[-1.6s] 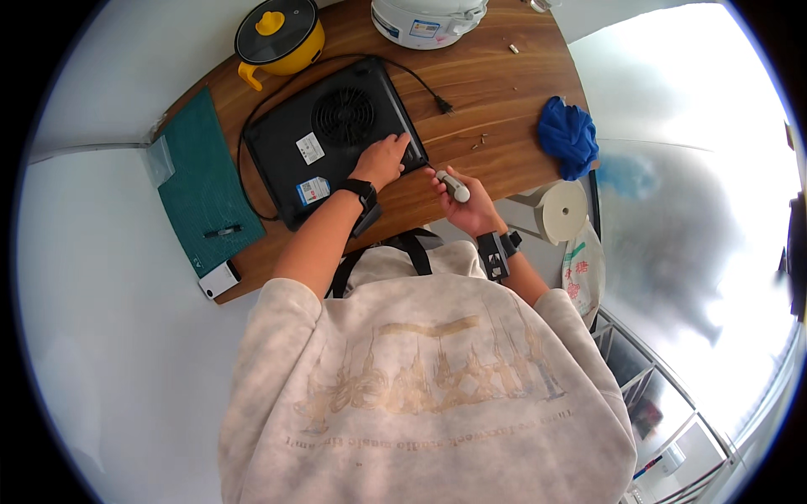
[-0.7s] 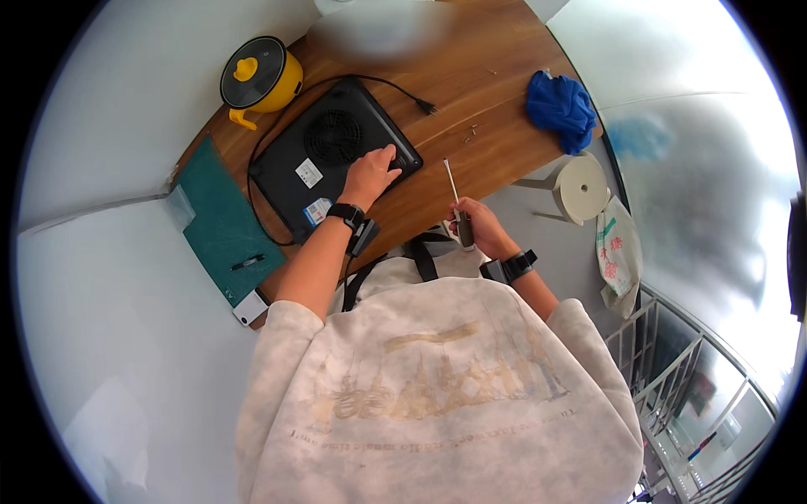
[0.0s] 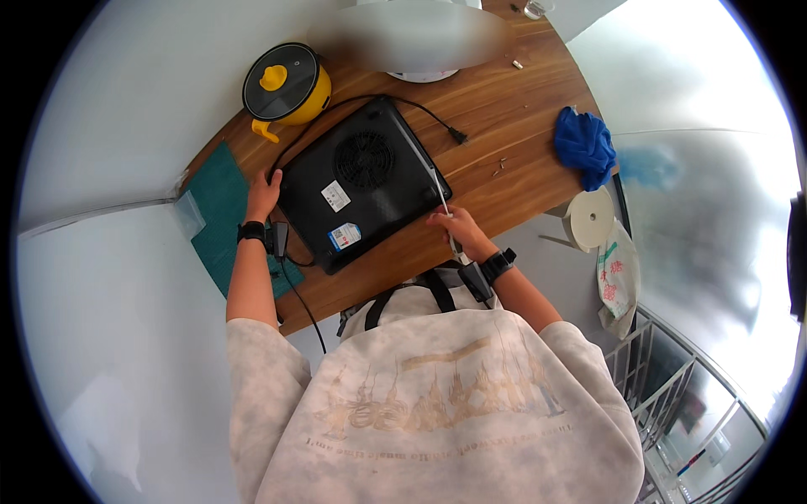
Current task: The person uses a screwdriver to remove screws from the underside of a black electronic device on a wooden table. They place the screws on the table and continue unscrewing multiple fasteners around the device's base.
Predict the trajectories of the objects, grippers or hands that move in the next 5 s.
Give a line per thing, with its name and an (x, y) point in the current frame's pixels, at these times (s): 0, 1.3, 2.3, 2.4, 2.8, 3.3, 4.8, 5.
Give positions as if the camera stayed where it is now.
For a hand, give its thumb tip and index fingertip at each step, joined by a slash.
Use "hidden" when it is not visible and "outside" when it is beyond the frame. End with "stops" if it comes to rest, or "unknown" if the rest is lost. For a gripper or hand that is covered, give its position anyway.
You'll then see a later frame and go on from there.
black induction cooker: (362, 184) (369, 197) (363, 201) (363, 201) (363, 201) (360, 195) (364, 175) (364, 175)
screwdriver with gray and white handle: (448, 218) (438, 141) (501, 150) (500, 147) (504, 151) (506, 149) (477, 198) (465, 202)
left hand: (277, 170)/(265, 169) (314, 243)/(307, 253) (323, 270)/(318, 266) (327, 268)/(322, 264) (333, 265)/(327, 255) (358, 272)/(356, 232) (380, 247)/(371, 204) (380, 248)/(371, 204)
right hand: (431, 218)/(431, 218) (427, 154)/(434, 157) (496, 160)/(501, 159) (495, 157)/(499, 157) (496, 161)/(499, 156) (499, 159)/(502, 157) (473, 215)/(473, 209) (460, 220)/(460, 213)

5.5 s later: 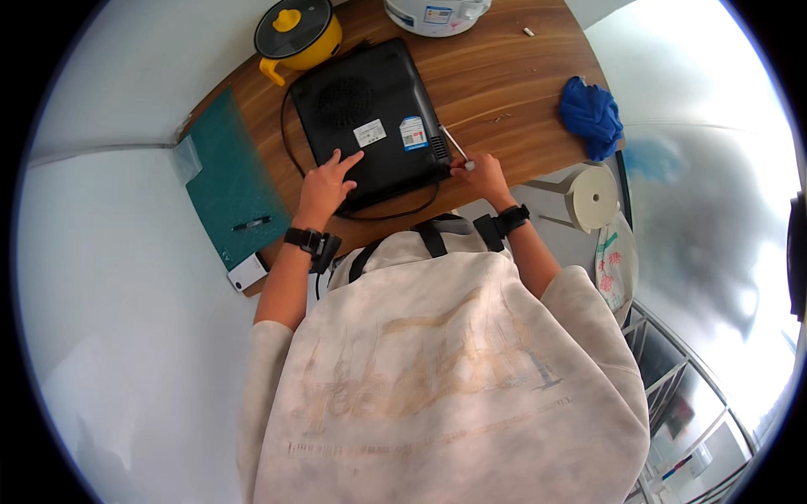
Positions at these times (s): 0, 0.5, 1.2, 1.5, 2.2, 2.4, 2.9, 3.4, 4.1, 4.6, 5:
screwdriver with gray and white handle: (462, 154) (465, 155) (457, 154) (460, 153) (460, 158) (457, 158) (488, 181) (495, 195) (491, 185) (491, 178) (491, 173)
left hand: (352, 188)/(359, 156) (331, 183)/(346, 172) (335, 186)/(344, 175) (335, 186)/(343, 176) (337, 186)/(344, 177) (336, 186)/(343, 177) (383, 168)/(396, 145) (407, 168)/(434, 140) stops
right hand: (453, 170)/(455, 166) (456, 175)/(460, 169) (452, 173)/(455, 167) (454, 174)/(454, 165) (451, 172)/(457, 169) (453, 172)/(460, 168) (489, 203)/(488, 183) (505, 207)/(505, 195) (508, 195)/(497, 183) (510, 192)/(494, 180) (513, 188)/(492, 177)

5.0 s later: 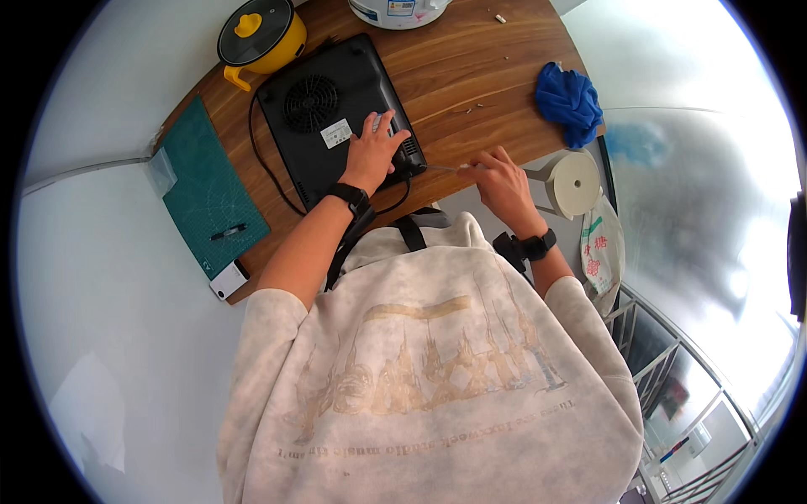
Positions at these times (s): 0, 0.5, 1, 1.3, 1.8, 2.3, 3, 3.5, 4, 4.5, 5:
screwdriver with gray and white handle: (463, 168) (455, 159) (442, 175) (422, 168) (456, 191) (461, 201) (458, 188) (458, 180) (439, 173) (429, 191) (465, 191)
right hand: (486, 182)/(463, 172) (474, 173)/(455, 167) (449, 187)/(438, 180) (433, 174)/(430, 161) (468, 206)/(468, 188) (468, 210)/(480, 206) (464, 195)/(472, 194) (464, 187)/(472, 182) (449, 182)/(446, 176) (425, 176)/(419, 182) (469, 202)/(467, 193)

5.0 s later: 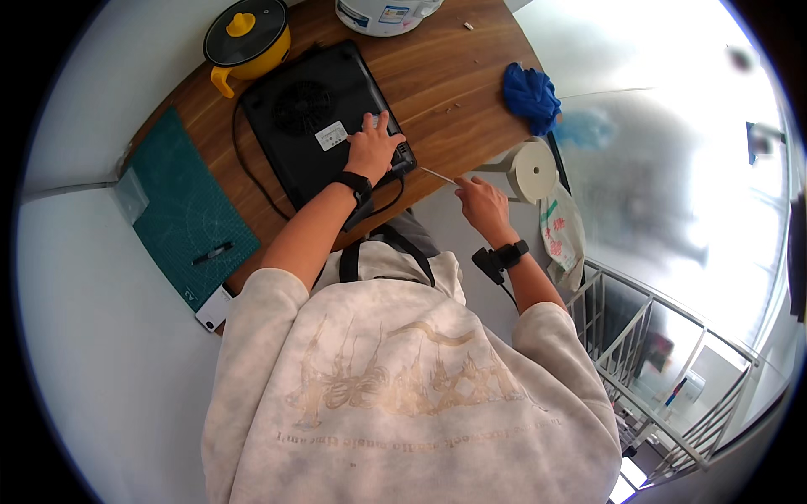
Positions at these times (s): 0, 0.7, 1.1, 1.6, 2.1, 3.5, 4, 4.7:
screwdriver with gray and white handle: (454, 183) (449, 164) (446, 151) (444, 186) (434, 191) (443, 140) (437, 176) (444, 203)
right hand: (459, 193)/(456, 185) (463, 173)/(449, 164) (457, 159)/(454, 156) (438, 183)/(443, 184) (436, 178)/(423, 188) (446, 152)/(445, 150) (443, 182)/(443, 183) (448, 196)/(435, 205)

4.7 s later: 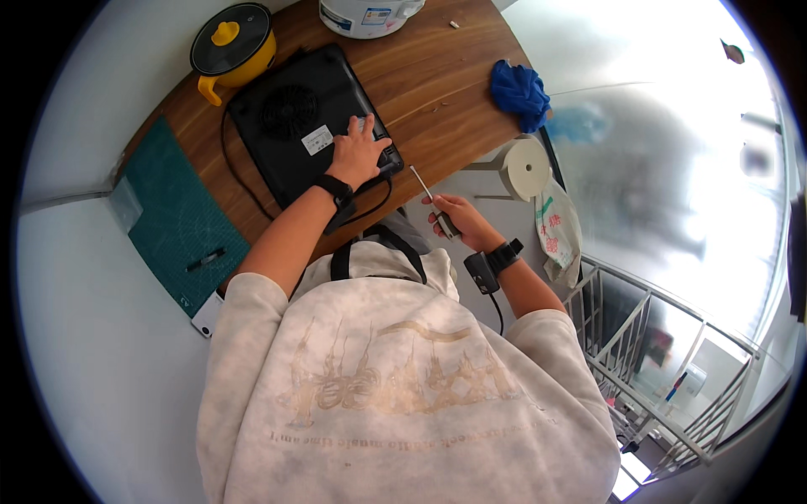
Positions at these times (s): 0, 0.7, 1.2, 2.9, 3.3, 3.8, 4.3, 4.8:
screwdriver with gray and white handle: (432, 203) (440, 209) (441, 186) (432, 164) (430, 156) (418, 193) (442, 180) (441, 141)
right hand: (436, 196)/(423, 205) (444, 209)/(438, 211) (443, 193)/(442, 186) (447, 172)/(439, 170) (426, 169)/(423, 168) (409, 191)/(417, 197) (447, 188)/(444, 179) (446, 148)/(438, 146)

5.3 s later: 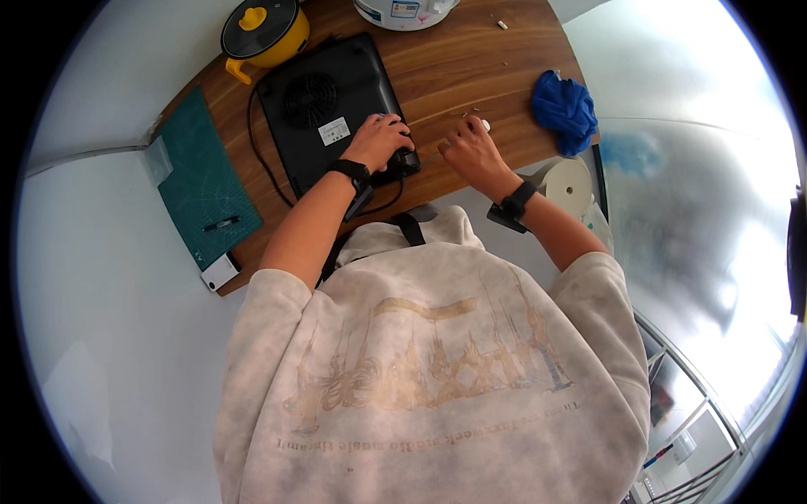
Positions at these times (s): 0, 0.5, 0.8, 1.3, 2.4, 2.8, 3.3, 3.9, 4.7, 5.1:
screwdriver with gray and white handle: (454, 142) (453, 141) (450, 140) (450, 140) (453, 158) (448, 193) (450, 197) (458, 164) (452, 149) (452, 156)
right hand: (455, 152)/(455, 152) (455, 151)/(455, 152) (454, 150)/(454, 149) (453, 150)/(452, 150) (443, 174)/(443, 176) (449, 194)/(453, 191) (442, 201)/(441, 199) (470, 169)/(462, 165) (451, 160)/(450, 160) (445, 174)/(443, 172)

